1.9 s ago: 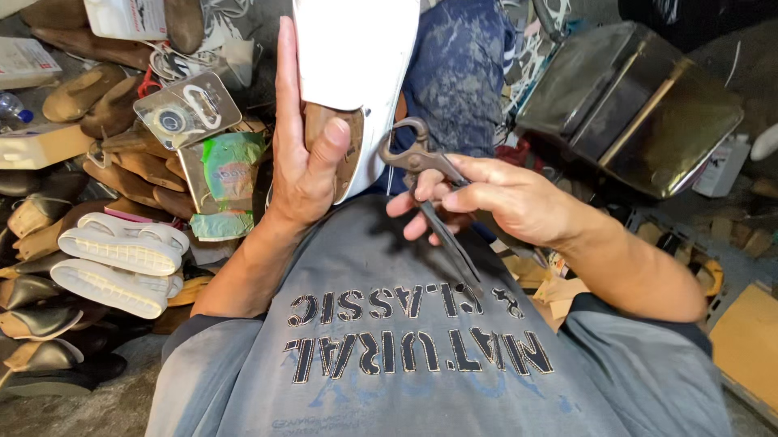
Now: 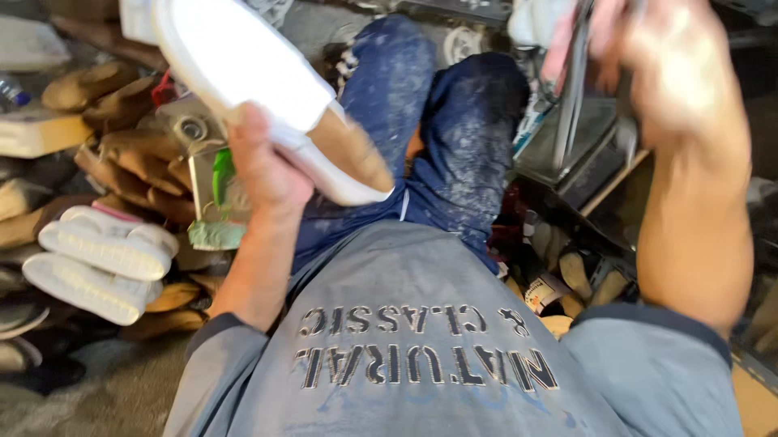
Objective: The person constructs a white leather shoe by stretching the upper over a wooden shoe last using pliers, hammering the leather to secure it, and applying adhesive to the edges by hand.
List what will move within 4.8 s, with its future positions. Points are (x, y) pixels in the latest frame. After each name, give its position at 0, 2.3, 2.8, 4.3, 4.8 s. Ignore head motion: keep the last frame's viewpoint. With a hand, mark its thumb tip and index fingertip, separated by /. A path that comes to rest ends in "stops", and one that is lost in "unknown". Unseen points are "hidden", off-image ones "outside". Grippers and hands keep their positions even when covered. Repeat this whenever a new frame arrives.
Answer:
white leather shoe on wooden last: (267, 91) (449, 128) (458, 126) (451, 135) (446, 129)
cobbler's hammer: hidden hidden (604, 168) (539, 177) (540, 168)
left hand: (258, 118)/(265, 85) (442, 208)/(453, 199) (434, 146)/(431, 108) (414, 143)/(424, 122) (412, 141)/(425, 121)

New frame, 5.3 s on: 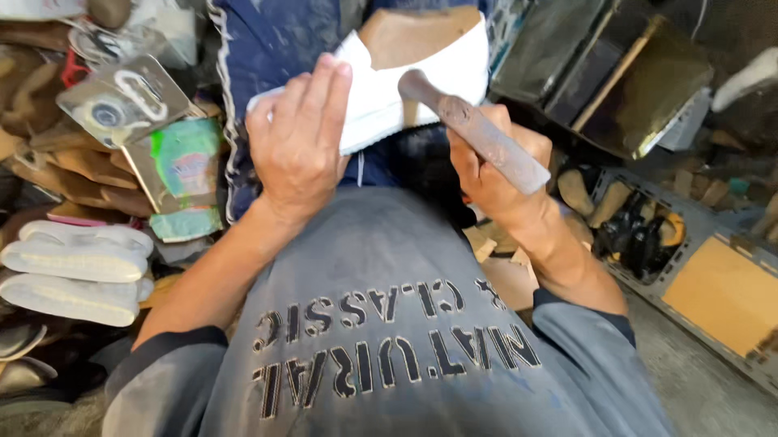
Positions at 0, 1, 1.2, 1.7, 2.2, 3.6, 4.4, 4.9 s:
white leather shoe on wooden last: (377, 91) (377, 91) (377, 95) (376, 96) (368, 94) (351, 105) (357, 104) (349, 102)
cobbler's hammer: (472, 127) (613, 118) (568, 96) (492, 132) (600, 61) (473, 129) (446, 129) (591, 172)
left hand: (341, 126)/(346, 80) (349, 147)/(334, 78) (342, 139)/(332, 80) (333, 129)/(340, 84) (352, 141)/(326, 80) (317, 104)/(276, 74) (313, 106)/(275, 74) (312, 115)/(270, 78)
right hand: (469, 128)/(444, 111) (558, 130)/(543, 119) (529, 116)/(528, 112) (438, 130)/(434, 97) (532, 84)/(512, 110) (438, 145)/(437, 120) (422, 149)/(429, 119) (524, 204)/(490, 191)

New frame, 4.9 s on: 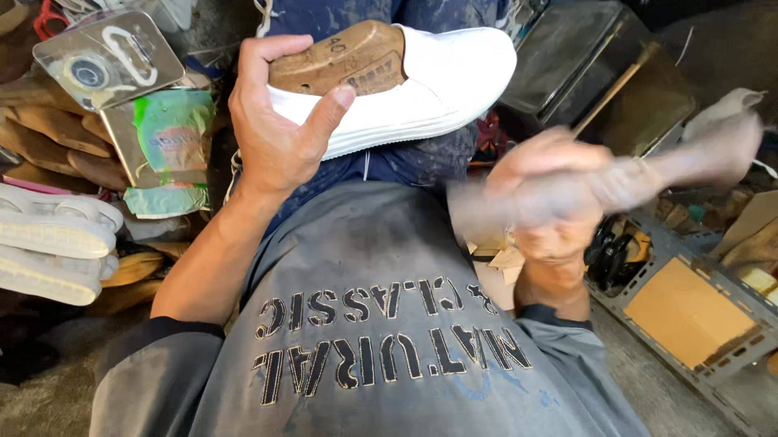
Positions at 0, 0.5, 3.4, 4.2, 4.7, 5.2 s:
white leather shoe on wooden last: (383, 87) (381, 95) (384, 86) (378, 88) (386, 82) (413, 128)
cobbler's hammer: (608, 185) (460, 156) (419, 147) (492, 124) (487, 119) (642, 126)
left hand: (345, 95)/(303, 51) (345, 103)/(302, 59) (301, 75)/(308, 51) (295, 74)/(302, 49) (299, 76)/(302, 47) (391, 214)/(406, 114)
right hand: (539, 209)/(505, 193) (443, 168)/(442, 145) (418, 158)/(416, 149) (462, 146)/(465, 131) (464, 142)/(468, 115) (595, 149)/(590, 131)

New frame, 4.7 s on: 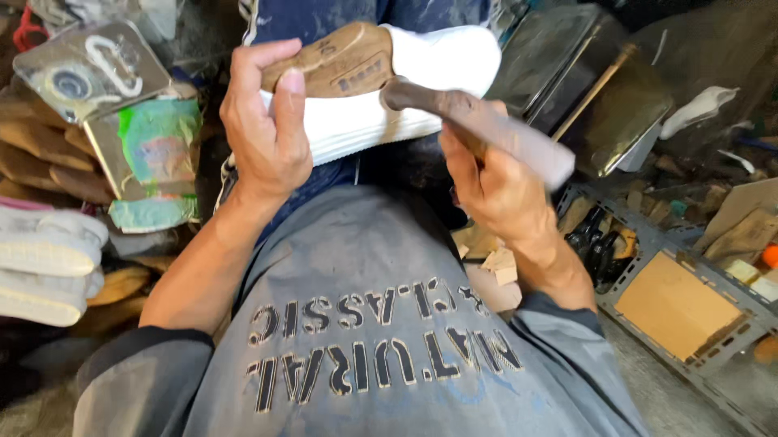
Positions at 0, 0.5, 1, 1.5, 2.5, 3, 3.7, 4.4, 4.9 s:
white leather shoe on wooden last: (377, 87) (404, 132) (380, 100) (381, 95) (385, 92) (386, 92) (395, 64) (385, 63) (385, 58)
cobbler's hammer: (477, 121) (626, 124) (497, 135) (434, 159) (504, 154) (483, 140) (491, 109) (542, 105) (463, 119)
left hand: (291, 83)/(293, 55) (385, 218)/(397, 119) (369, 129)/(336, 71) (363, 121)/(333, 70) (366, 119)/(337, 70) (362, 117)/(334, 69) (379, 57)/(371, 24) (365, 61)/(364, 34) (348, 52)/(366, 33)
right hand: (455, 144)/(458, 118) (582, 148)/(576, 131) (481, 155)/(472, 140) (428, 165)/(424, 145) (468, 169)/(482, 162) (448, 147)/(460, 139) (459, 112)/(456, 82) (496, 114)/(488, 105) (445, 135)/(445, 131)

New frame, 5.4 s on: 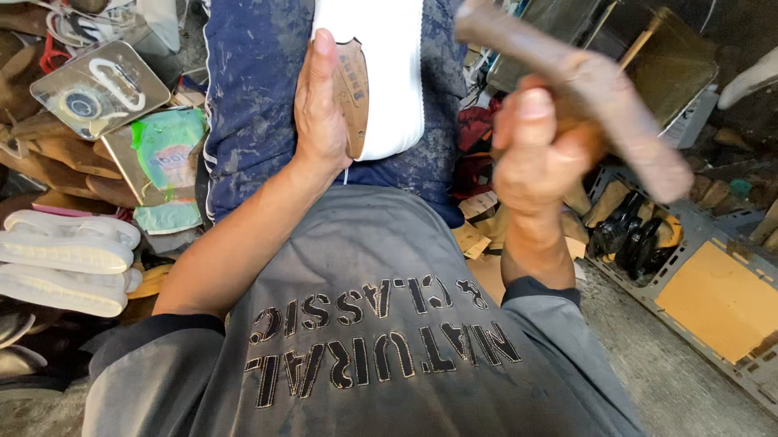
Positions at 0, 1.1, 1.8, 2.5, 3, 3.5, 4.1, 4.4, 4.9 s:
white leather shoe on wooden last: (371, 55) (371, 59) (369, 78) (367, 99) (363, 100) (363, 100) (370, 93) (371, 90) (407, 136)
cobbler's hammer: (583, 87) (467, 117) (540, 154) (494, 145) (438, 128) (441, 123) (403, 143) (396, 141) hidden
right hand: (521, 105)/(516, 91) (438, 133)/(443, 141) (504, 165)/(495, 162) (454, 157)/(453, 165) (420, 140)/(429, 113) (428, 137)/(435, 110) (420, 157)/(416, 156) (395, 144)/(383, 129) unknown

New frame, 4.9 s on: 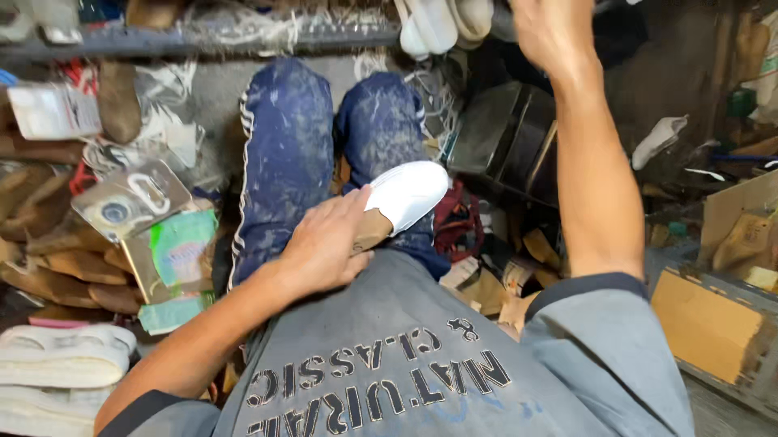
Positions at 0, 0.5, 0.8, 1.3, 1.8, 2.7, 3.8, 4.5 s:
white leather shoe on wooden last: (387, 206) (364, 147) (403, 166) (418, 217) (540, 415) (272, 177) (465, 200) (466, 196)
left hand: (367, 264)/(367, 195) (332, 209)/(325, 166) (362, 245)/(332, 159) (378, 286)/(346, 184) outside/(430, 379) (219, 232)/(216, 167) (459, 224)/(446, 181) (455, 227)/(443, 184)

